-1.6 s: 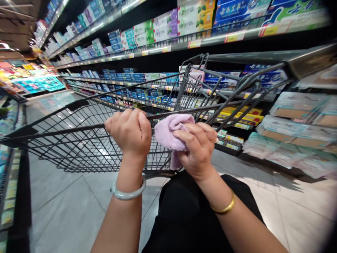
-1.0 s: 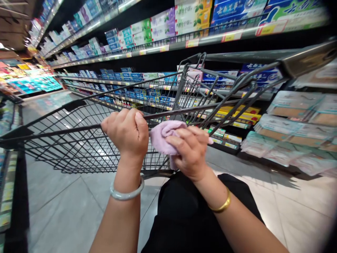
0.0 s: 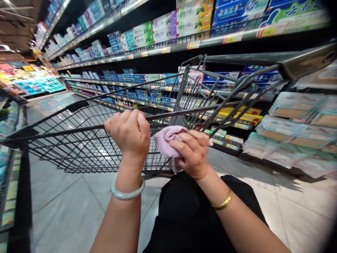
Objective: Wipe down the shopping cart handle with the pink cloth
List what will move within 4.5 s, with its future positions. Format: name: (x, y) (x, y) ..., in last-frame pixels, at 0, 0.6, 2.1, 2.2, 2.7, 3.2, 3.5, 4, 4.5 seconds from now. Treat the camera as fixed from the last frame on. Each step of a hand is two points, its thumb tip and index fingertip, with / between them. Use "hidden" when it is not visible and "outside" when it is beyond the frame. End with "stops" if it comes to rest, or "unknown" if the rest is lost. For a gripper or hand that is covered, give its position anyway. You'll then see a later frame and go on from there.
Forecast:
pink cloth: (170, 142) (191, 129) (157, 155) (154, 160) (152, 164) (153, 163) (154, 163) (157, 159) (159, 155)
right hand: (179, 146)/(171, 142) (197, 135)/(194, 129) (157, 160)/(152, 158) (152, 166)/(149, 164) (150, 170)/(147, 169) (153, 169)/(150, 168) (155, 168)/(153, 168) (158, 164)/(155, 163) (160, 161)/(156, 159)

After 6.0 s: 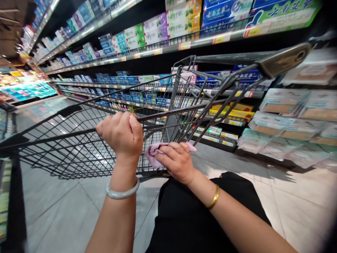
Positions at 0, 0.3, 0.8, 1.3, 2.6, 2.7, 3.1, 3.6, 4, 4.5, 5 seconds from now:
pink cloth: (157, 153) (158, 151) (159, 150) (165, 144) (175, 136) (177, 134) (180, 133) (177, 135) (182, 133) (182, 132) (193, 127)
right hand: (161, 157)/(156, 155) (162, 155)/(157, 153) (165, 154)/(158, 151) (172, 149)/(164, 145) (182, 141)/(175, 140) (183, 140)/(177, 139) (187, 139)/(180, 137) (186, 139)/(179, 138) (191, 137)/(185, 134) (191, 137)/(185, 134) (200, 133)/(195, 129)

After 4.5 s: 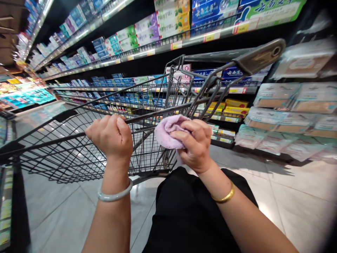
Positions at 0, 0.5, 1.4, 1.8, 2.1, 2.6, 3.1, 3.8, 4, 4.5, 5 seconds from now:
pink cloth: (171, 132) (181, 126) (187, 126) (186, 135) (180, 146) (178, 147) (166, 161) (163, 161) (163, 160) (165, 161) (159, 168)
dark gray wire shopping cart: (134, 122) (134, 122) (135, 122) (135, 124) (135, 127) (135, 129) (133, 129) (131, 127) (129, 128) (125, 131) (118, 136)
left hand: (120, 120)/(127, 123) (121, 120)/(127, 123) (122, 119)/(128, 122) (122, 119)/(128, 122) (121, 118)/(128, 120) (122, 119)/(128, 121) (119, 117)/(123, 121) (118, 117)/(122, 121) (117, 116)/(119, 124) (114, 120)/(117, 125) (110, 124)/(111, 126)
right hand: (180, 136)/(173, 134) (189, 132)/(183, 128) (194, 132)/(190, 127) (193, 141)/(187, 137) (189, 149)/(181, 146) (186, 155)/(177, 150) (170, 164)/(163, 161) (168, 164)/(161, 161) (167, 162)/(162, 160) (166, 162)/(162, 161) (160, 170)/(157, 167)

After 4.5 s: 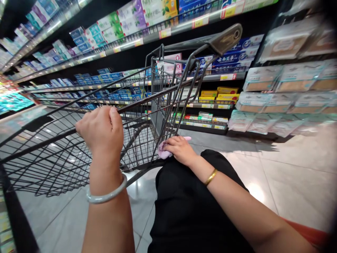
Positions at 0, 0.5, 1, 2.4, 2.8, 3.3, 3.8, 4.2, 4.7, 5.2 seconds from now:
pink cloth: (165, 150) (161, 157) (161, 158) (160, 145) (145, 121) (140, 110) (152, 113) (159, 115) (165, 113) (153, 118)
dark gray wire shopping cart: (124, 122) (118, 127) (114, 133) (107, 130) (109, 130) (114, 123) (117, 130) (114, 133) stops
left hand: (112, 111)/(116, 117) (110, 114)/(110, 118) (108, 118)/(108, 122) (122, 114)/(117, 125) (126, 111)/(120, 124) (129, 110)/(126, 121) (136, 105)/(129, 117) (137, 103)/(134, 113) (136, 103)/(134, 112) (136, 102)/(131, 114)
right hand: (167, 150)/(163, 150) (162, 158)/(159, 157) (162, 157)/(159, 157) (165, 144)/(156, 138) (151, 128)/(141, 115) (153, 118)/(137, 101) (161, 116)/(151, 106) (167, 118)/(159, 108) (171, 118)/(164, 108) (162, 126)/(152, 118)

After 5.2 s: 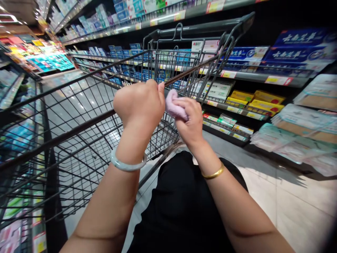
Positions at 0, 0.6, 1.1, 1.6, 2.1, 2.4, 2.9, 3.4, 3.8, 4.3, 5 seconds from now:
pink cloth: (175, 106) (177, 113) (180, 115) (177, 112) (168, 119) (173, 120) (166, 118) (163, 123) (162, 126) (162, 130) (172, 121)
left hand: (163, 83)/(153, 95) (164, 83)/(156, 93) (164, 83)/(155, 93) (166, 82)/(156, 91) (166, 79)/(156, 89) (165, 81)/(160, 82) (145, 98)/(138, 100) (143, 96)/(138, 101) (143, 96)/(138, 101) (142, 96)/(136, 102) (144, 95)/(139, 100)
right hand: (182, 118)/(174, 106) (185, 119)/(178, 107) (184, 119)/(179, 109) (183, 121)/(177, 111) (174, 126)/(165, 117) (179, 123)/(173, 113) (172, 126)/(166, 117) (172, 129)/(164, 121) (170, 132)/(161, 124) (169, 133)/(161, 125) (177, 127)/(172, 118)

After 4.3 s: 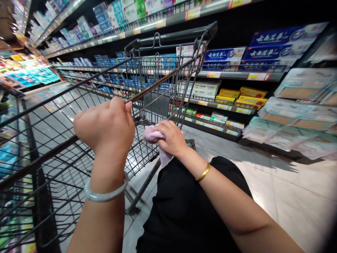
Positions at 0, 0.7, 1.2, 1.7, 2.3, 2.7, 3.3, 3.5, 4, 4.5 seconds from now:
pink cloth: (154, 136) (163, 126) (158, 128) (161, 129) (156, 135) (154, 134) (164, 129) (162, 131) (155, 137) (158, 131)
left hand: (128, 106)/(124, 111) (131, 104)/(127, 109) (135, 100)/(130, 105) (139, 97)/(135, 100) (141, 95)/(135, 99) (141, 95)/(133, 98) (142, 94)/(136, 97) (142, 95)/(137, 97) (141, 94)/(136, 97) (141, 90)/(137, 94)
right hand: (162, 138)/(153, 131) (169, 131)/(163, 123) (165, 133)/(158, 126) (163, 132)/(158, 125) (159, 135)/(154, 131) (158, 136)/(151, 131) (169, 130)/(165, 123) (167, 131)/(163, 125) (158, 138)/(155, 132) (163, 133)/(160, 124)

